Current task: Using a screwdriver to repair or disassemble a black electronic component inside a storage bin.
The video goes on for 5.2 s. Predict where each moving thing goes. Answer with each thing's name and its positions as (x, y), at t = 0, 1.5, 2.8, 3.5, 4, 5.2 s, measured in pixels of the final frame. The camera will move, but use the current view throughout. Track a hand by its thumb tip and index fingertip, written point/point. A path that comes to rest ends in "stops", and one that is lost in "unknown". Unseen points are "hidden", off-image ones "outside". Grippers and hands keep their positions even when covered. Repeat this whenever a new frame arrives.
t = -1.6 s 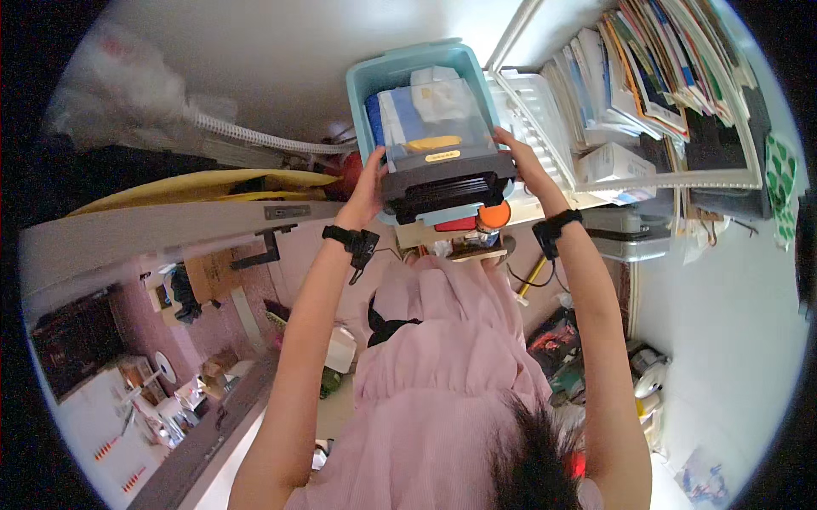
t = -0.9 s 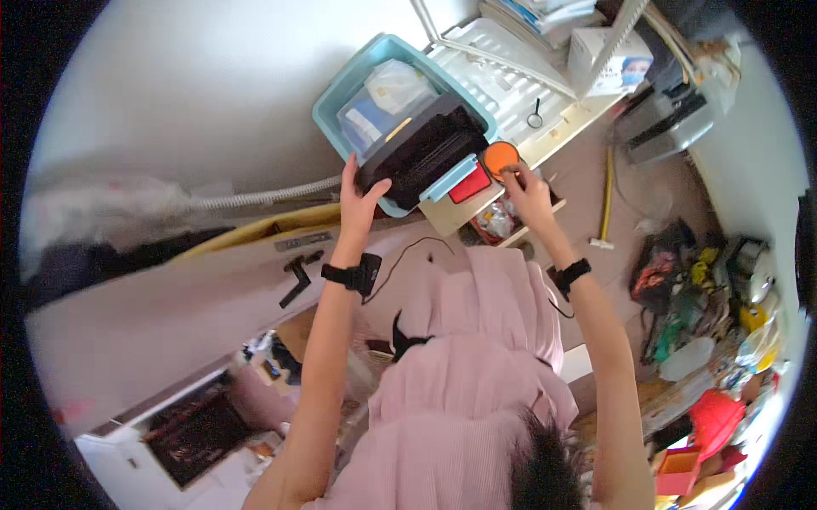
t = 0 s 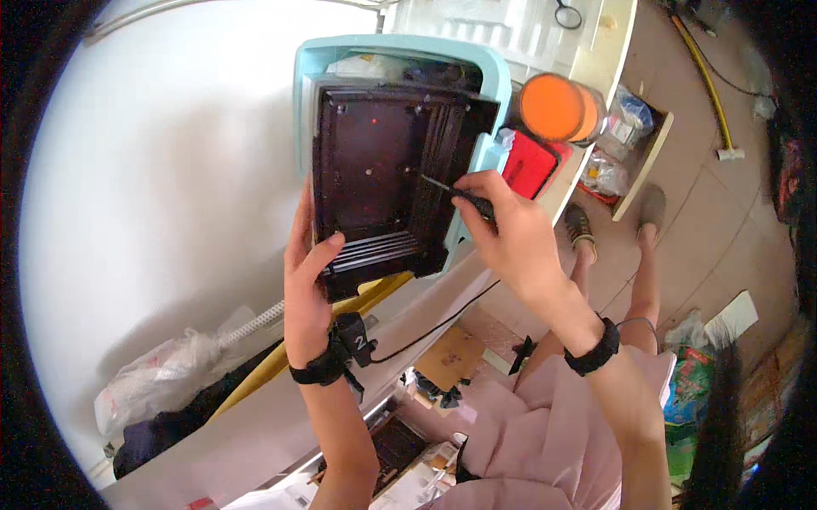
black plastic appliance with clear cover: (389, 185) (388, 174) (388, 168) stops
black-handled screwdriver: (465, 196) (433, 186) (431, 184) (431, 178) stops
left hand: (339, 244)/(321, 190) (339, 254)/(322, 192) stops
right hand: (463, 203)/(470, 185) (452, 205)/(453, 192) (429, 215)/(442, 203) (448, 214)/(453, 211) (438, 189)/(456, 199) (439, 197)/(452, 195)

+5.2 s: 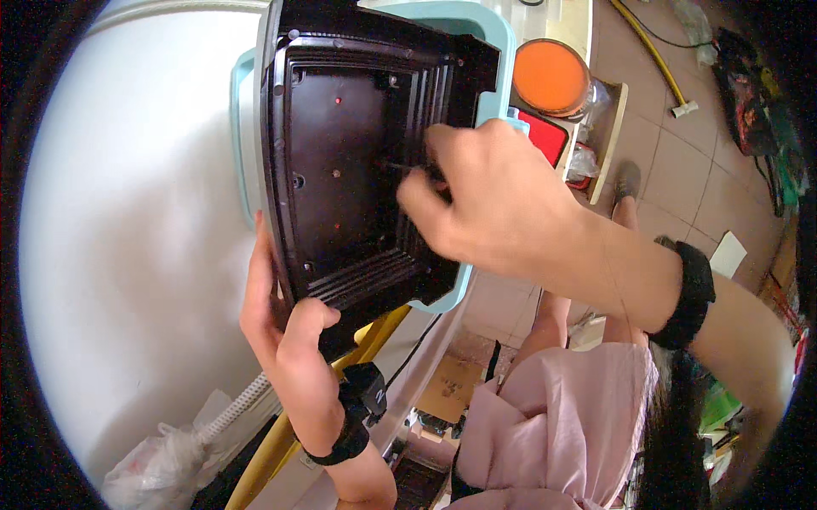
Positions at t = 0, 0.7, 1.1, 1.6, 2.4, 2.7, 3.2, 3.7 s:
black-handled screwdriver: (425, 173) (413, 165) (440, 163) (444, 175) (444, 175) (442, 178) (433, 175) (412, 167)
right hand: (441, 200)/(456, 194) (443, 189)/(445, 174) (453, 171)/(463, 163) (472, 200)/(488, 188) (473, 198)/(483, 181) (471, 200)/(480, 182) (437, 194)/(463, 197) (450, 198)/(452, 178)

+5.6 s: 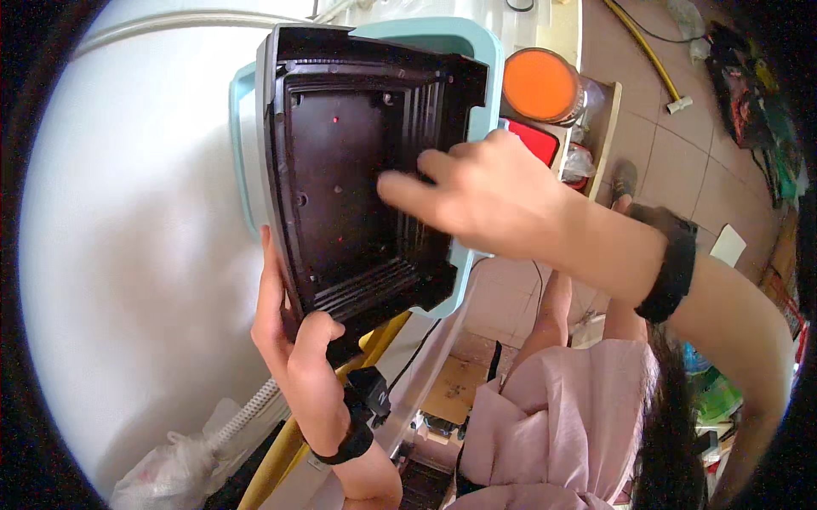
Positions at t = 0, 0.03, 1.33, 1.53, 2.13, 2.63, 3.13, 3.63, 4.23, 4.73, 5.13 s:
black-handled screwdriver: hidden hidden (421, 184) (405, 181) (421, 185) (424, 187) (418, 185) (425, 187) (431, 191) (432, 179) (429, 174)
left hand: (328, 326)/(279, 242) (328, 327)/(280, 243) (329, 321)/(282, 235) (327, 321)/(280, 235) (329, 321)/(279, 232) (331, 318)/(286, 228) (330, 315)/(286, 226) (330, 313)/(288, 223) (334, 303)/(293, 215) (352, 272)/(292, 198) (353, 276)/(294, 197)
right hand: (433, 206)/(414, 175) (433, 203)/(415, 166) (448, 210)/(453, 187) (433, 206)/(433, 191) (456, 210)/(446, 170) (452, 196)/(440, 172) (438, 191)/(434, 159) (441, 188)/(442, 161) (441, 195)/(448, 167) (448, 188)/(460, 164) (436, 180)/(450, 168)

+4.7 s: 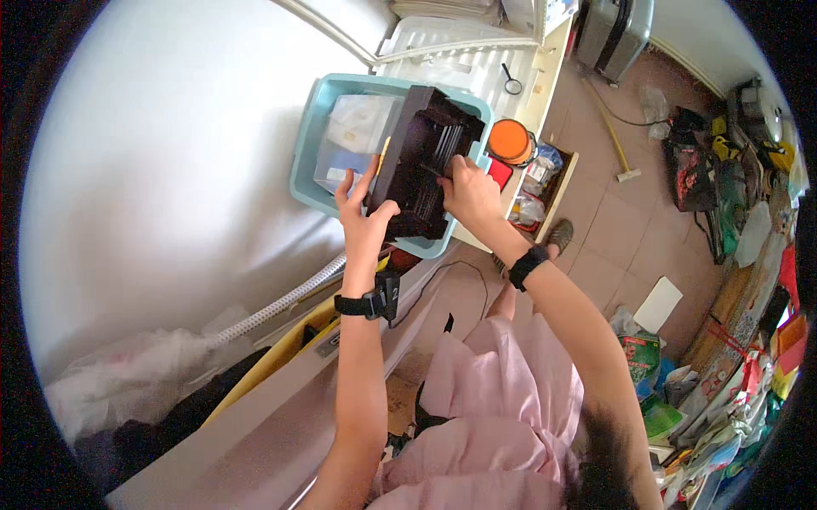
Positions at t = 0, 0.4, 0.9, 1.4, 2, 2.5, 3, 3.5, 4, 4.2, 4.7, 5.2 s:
black-handled screwdriver: (440, 176) (439, 174) (443, 179) (439, 162) (432, 156) (451, 171) (447, 174) (440, 173) stops
right hand: (448, 183)/(458, 171) (442, 177)/(451, 173) (443, 184)/(450, 164) (429, 169)/(437, 159) (427, 173)/(439, 151) (463, 180)/(458, 167) (456, 178)/(453, 171) (451, 181)/(450, 173) stops

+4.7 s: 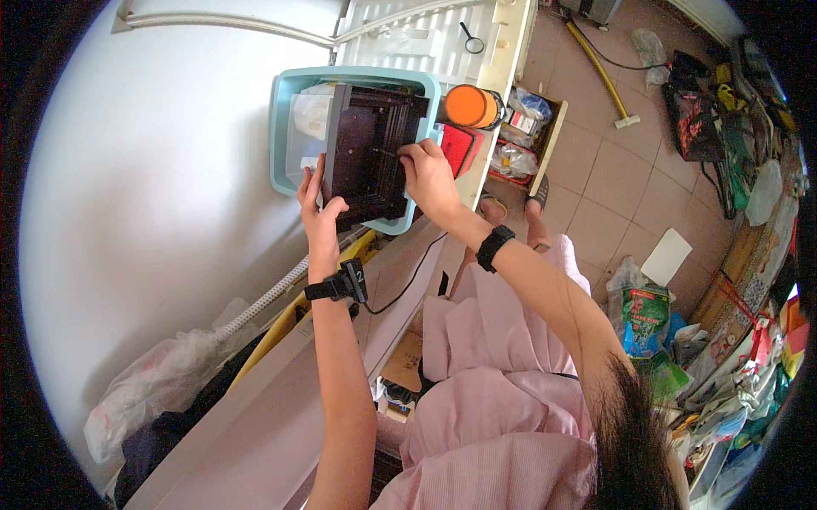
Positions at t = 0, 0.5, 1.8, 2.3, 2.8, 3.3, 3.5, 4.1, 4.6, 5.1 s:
black-handled screwdriver: (396, 156) (396, 157) (394, 153) (393, 152) (391, 152) (393, 147) (380, 146) (375, 146) (529, 86) (519, 81)
right hand: (406, 159)/(405, 153) (405, 159)/(403, 153) (402, 163)/(404, 149) (402, 163)/(404, 148) (398, 160)/(401, 145) (396, 159)/(398, 144) (380, 153)/(385, 143) (382, 156)/(388, 147) (506, 86)/(514, 88) (502, 83)/(511, 84)

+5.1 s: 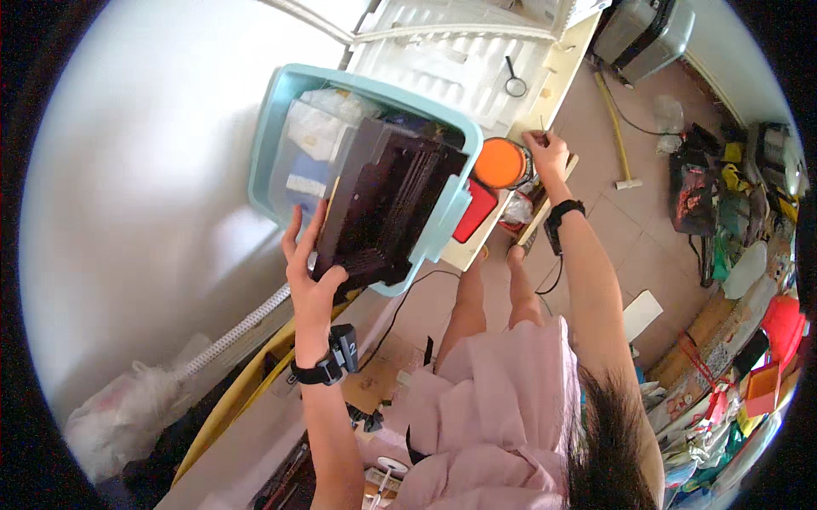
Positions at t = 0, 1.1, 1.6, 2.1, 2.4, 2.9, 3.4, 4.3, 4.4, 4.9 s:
black-handled screwdriver: (544, 135) (438, 238) (392, 252) (390, 251) (385, 251) (379, 251) stops
left hand: (339, 274)/(321, 207) (333, 262)/(316, 200) (329, 258)/(314, 198) (330, 254)/(318, 195) (329, 256)/(318, 196) (327, 257)/(314, 195) (325, 258)/(310, 200) (322, 259)/(308, 204) (322, 260)/(309, 204) (335, 254)/(320, 194)
right hand: (526, 134)/(534, 136) (443, 255)/(440, 236) (401, 267)/(406, 255) (398, 265)/(403, 254) (392, 264)/(398, 256) (382, 263)/(392, 259) (386, 258)/(394, 254) (387, 262)/(395, 254) (388, 264)/(393, 255) (379, 257)/(391, 259)

